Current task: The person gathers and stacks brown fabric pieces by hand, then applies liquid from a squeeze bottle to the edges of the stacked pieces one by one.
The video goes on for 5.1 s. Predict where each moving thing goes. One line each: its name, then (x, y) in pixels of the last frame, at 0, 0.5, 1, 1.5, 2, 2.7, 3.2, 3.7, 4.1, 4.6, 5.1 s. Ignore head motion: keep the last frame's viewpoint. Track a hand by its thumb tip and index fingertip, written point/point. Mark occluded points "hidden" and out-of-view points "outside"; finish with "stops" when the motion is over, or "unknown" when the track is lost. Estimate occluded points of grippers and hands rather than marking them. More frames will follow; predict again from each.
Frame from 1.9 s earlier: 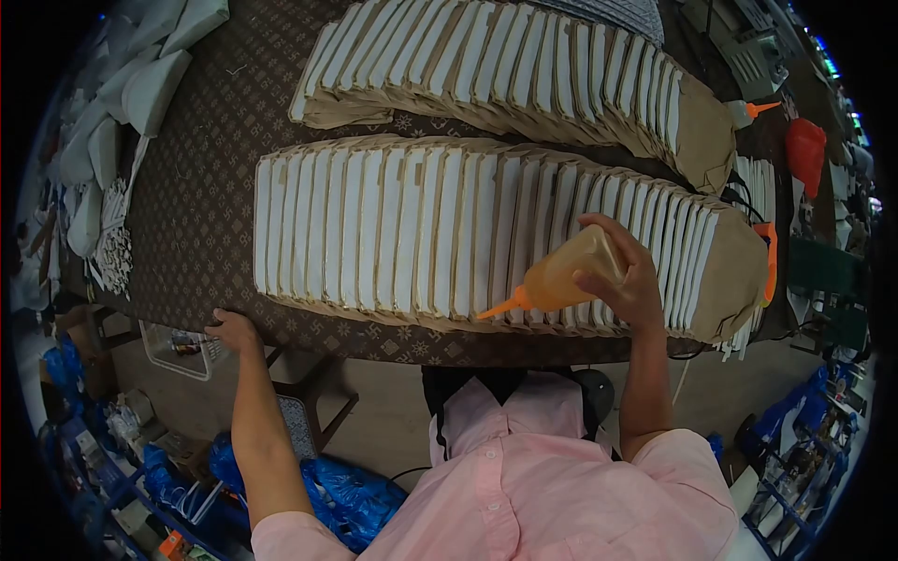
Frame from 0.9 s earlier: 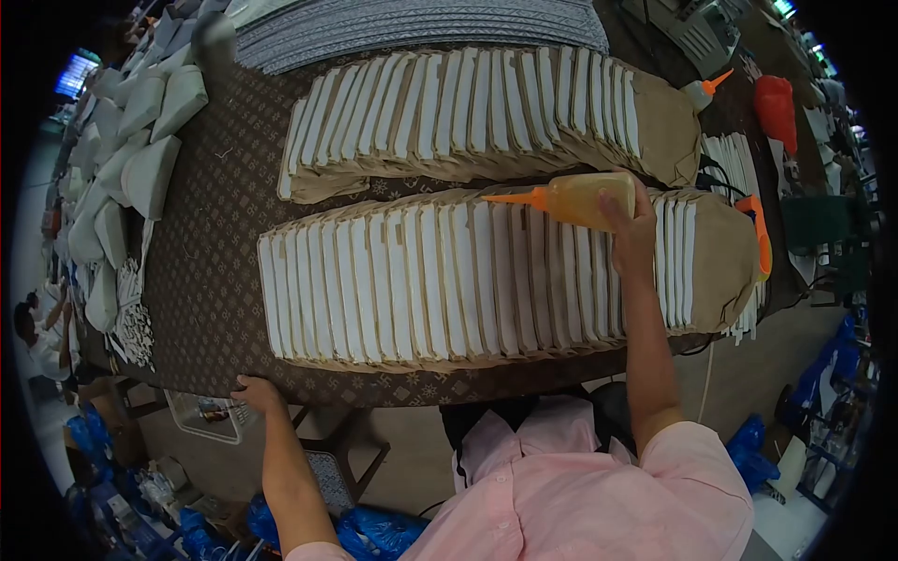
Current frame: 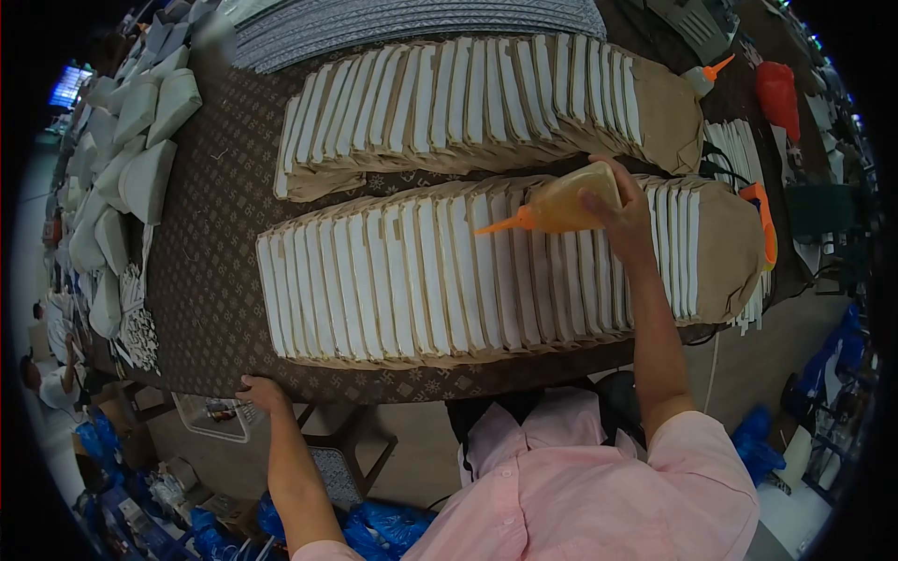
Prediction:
squeeze bottle of amber glue with orange nozzle: (568, 201) (565, 241) (565, 278) (569, 294) (608, 220) (597, 180) (592, 185) (588, 202) (585, 236) (582, 274) (585, 286)
right hand: (583, 191)/(592, 161) (576, 232)/(583, 196) (574, 272)/(577, 231) (577, 291)/(577, 247) (645, 213)/(632, 183) (619, 171)/(635, 143) (613, 174)/(627, 140) (606, 191)/(616, 154) (599, 220)/(607, 181) (591, 260)/(593, 220) (594, 274)/(593, 231)

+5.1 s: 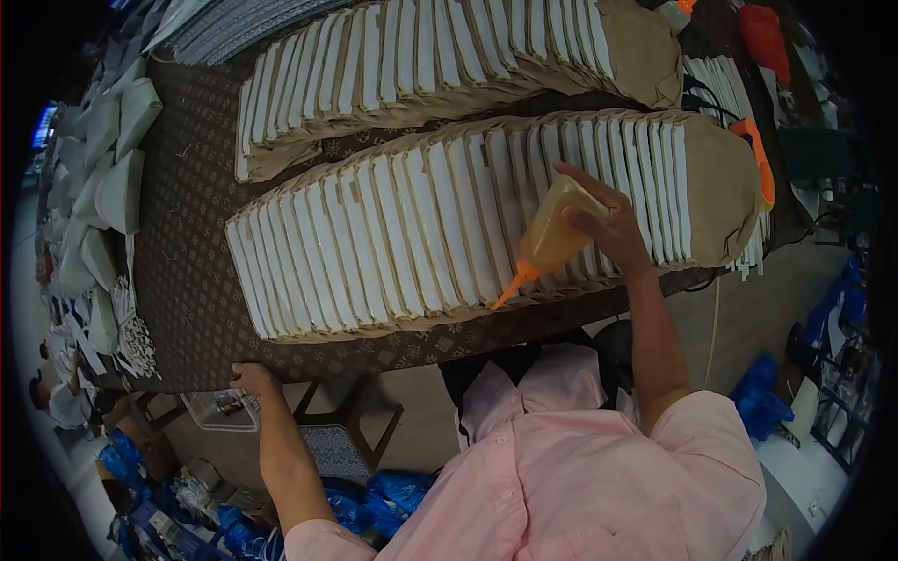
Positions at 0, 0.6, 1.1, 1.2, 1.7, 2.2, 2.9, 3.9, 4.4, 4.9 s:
squeeze bottle of amber glue with orange nozzle: (557, 229) (588, 110) (579, 106) (577, 107) (573, 133) (574, 173) (576, 215) (608, 117) (600, 115) (595, 130)
right hand: (565, 215)/(561, 168) (616, 94)/(624, 75) (603, 91)/(614, 68) (598, 92)/(612, 69) (588, 113)/(593, 82) (584, 154)/(585, 118) (583, 200)/(577, 159) (640, 104)/(638, 88) (626, 101)/(633, 83) (612, 113)/(617, 86)

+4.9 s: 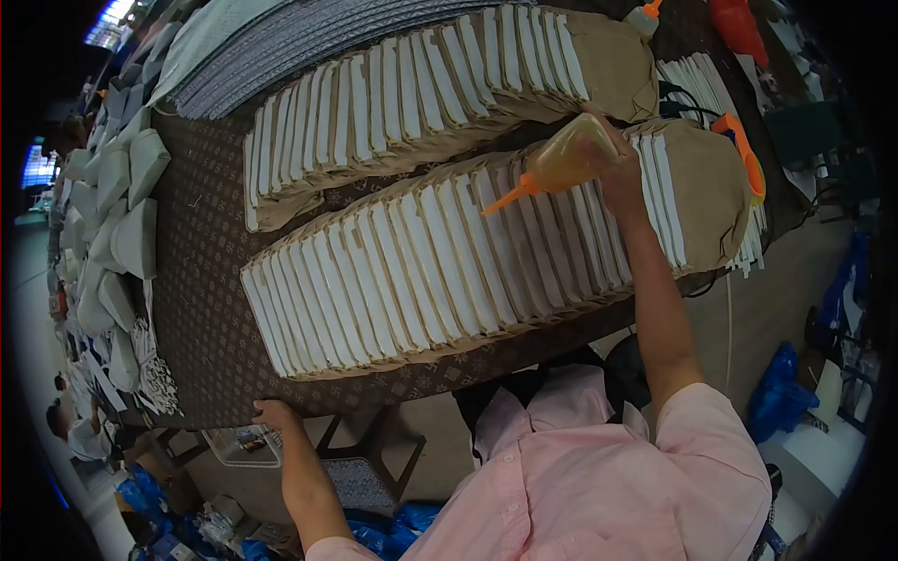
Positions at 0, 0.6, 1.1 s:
squeeze bottle of amber glue with orange nozzle: (570, 157) (572, 195) (577, 227)
right hand: (581, 138)/(586, 109) (581, 175)/(578, 142) (580, 209)/(572, 176)

